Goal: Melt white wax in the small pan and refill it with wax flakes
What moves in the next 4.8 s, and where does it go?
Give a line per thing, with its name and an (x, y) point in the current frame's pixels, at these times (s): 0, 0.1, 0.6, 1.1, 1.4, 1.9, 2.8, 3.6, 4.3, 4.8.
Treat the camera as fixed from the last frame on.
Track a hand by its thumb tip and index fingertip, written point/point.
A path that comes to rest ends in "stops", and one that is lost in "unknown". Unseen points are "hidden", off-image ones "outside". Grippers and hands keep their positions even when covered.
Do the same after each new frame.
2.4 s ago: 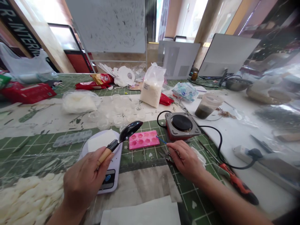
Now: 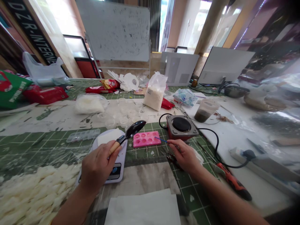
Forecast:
thin blue brush: (167, 142) (167, 141) (163, 142) (141, 147) (139, 152) (139, 148) (140, 155) (142, 156) (144, 151) (161, 158)
left hand: (119, 148)/(116, 142) (119, 148)/(116, 142) (117, 148)/(115, 142) (117, 148)/(114, 141) (116, 149)/(113, 143) (117, 148)/(114, 142) (116, 148)/(113, 143) (117, 149)/(114, 143) (120, 151)/(118, 145) (108, 142)/(108, 142)
right hand: (172, 146)/(168, 142) (172, 146)/(168, 142) (170, 148)/(165, 143) (147, 155)/(140, 150) (146, 162)/(140, 158) (147, 156)/(140, 155) (146, 165)/(148, 166) (147, 166)/(143, 163) (152, 158)/(146, 153) (168, 169)/(160, 164)

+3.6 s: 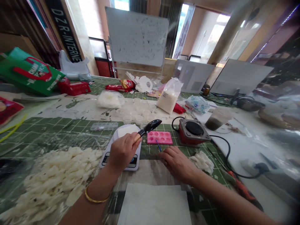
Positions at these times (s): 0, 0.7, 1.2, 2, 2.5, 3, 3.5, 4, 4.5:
small black pan with wooden handle: (150, 128) (154, 130) (151, 122) (143, 119) (158, 131) (161, 137) (160, 137) (162, 124) (160, 132)
thin blue brush: (160, 149) (162, 145) (177, 152) (171, 167) stops
crumpled white tissue: (202, 162) (202, 162) (202, 162) (200, 156) (159, 126) (160, 121) (155, 123) (153, 135) (169, 121)
left hand: (140, 139)/(138, 134) (143, 142)/(142, 136) (135, 132)/(133, 132) (147, 143)/(147, 148) (160, 156)/(148, 162) (163, 160)/(151, 163) (161, 161)/(150, 161) (162, 163)/(152, 167) (162, 162)/(152, 164)
right hand: (164, 160)/(159, 157) (169, 152)/(164, 148) (184, 164)/(177, 159) (206, 155)/(202, 152) (164, 122)/(160, 116) (166, 124)/(160, 117) (164, 122)/(159, 117) (160, 142)/(154, 130) (172, 130)/(171, 120)

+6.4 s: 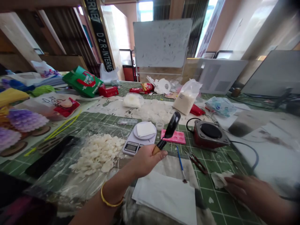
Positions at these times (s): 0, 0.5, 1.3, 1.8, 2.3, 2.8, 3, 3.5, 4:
small black pan with wooden handle: (170, 129) (175, 126) (143, 128) stops
handful of white wax flakes: hidden hidden hidden hidden hidden hidden (96, 150) (85, 144) (135, 120)
left hand: (166, 152)/(155, 157) (164, 137)/(158, 138) (140, 140)/(135, 143) (84, 161)/(84, 150) (91, 160)/(95, 145) (95, 155)/(99, 146) (95, 155)/(99, 146) (90, 148)/(91, 145) (135, 124)/(137, 121)
right hand: (228, 183)/(225, 178) (211, 183)/(205, 176) (196, 186)/(190, 177) (184, 176)/(180, 173) (183, 177)/(177, 172) (182, 177)/(177, 173) stops

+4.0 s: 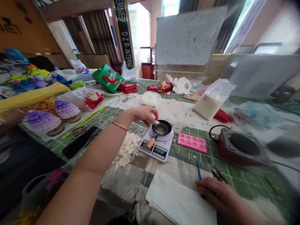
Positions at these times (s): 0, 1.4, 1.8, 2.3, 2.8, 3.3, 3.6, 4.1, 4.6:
handful of white wax flakes: (154, 120) (162, 129) stops
left hand: (155, 124)/(157, 121) (117, 137)/(121, 135) (123, 133)/(123, 132) (154, 125)/(157, 123) (128, 133)/(130, 133) (135, 138)/(136, 137) (145, 130)/(142, 133) (139, 139)/(140, 137) (146, 129)/(145, 128)
right hand: (202, 189)/(194, 187) (201, 193)/(194, 190) (200, 193)/(193, 191) (202, 190)/(194, 187) (203, 196)/(194, 193) (202, 193)/(194, 191) stops

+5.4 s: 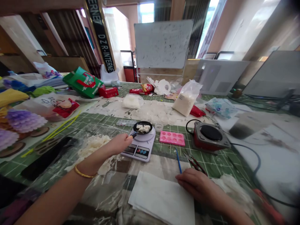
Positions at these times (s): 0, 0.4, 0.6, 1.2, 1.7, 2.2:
small black pan with wooden handle: (141, 129) (139, 127) (137, 127) (136, 127) (140, 119) (196, 119)
handful of white wax flakes: (143, 128) (141, 125) (138, 126) (136, 125) (139, 116) (194, 115)
left hand: (132, 138)/(127, 144) (129, 136)/(123, 143) (126, 136)/(120, 143) (124, 135)/(118, 141) (125, 127)/(119, 134) (184, 125)/(177, 131)
right hand: (181, 182)/(175, 181) (182, 182)/(175, 180) (181, 178)/(173, 172) (138, 149)/(134, 139) (147, 154)/(141, 144) (183, 170)/(185, 177)

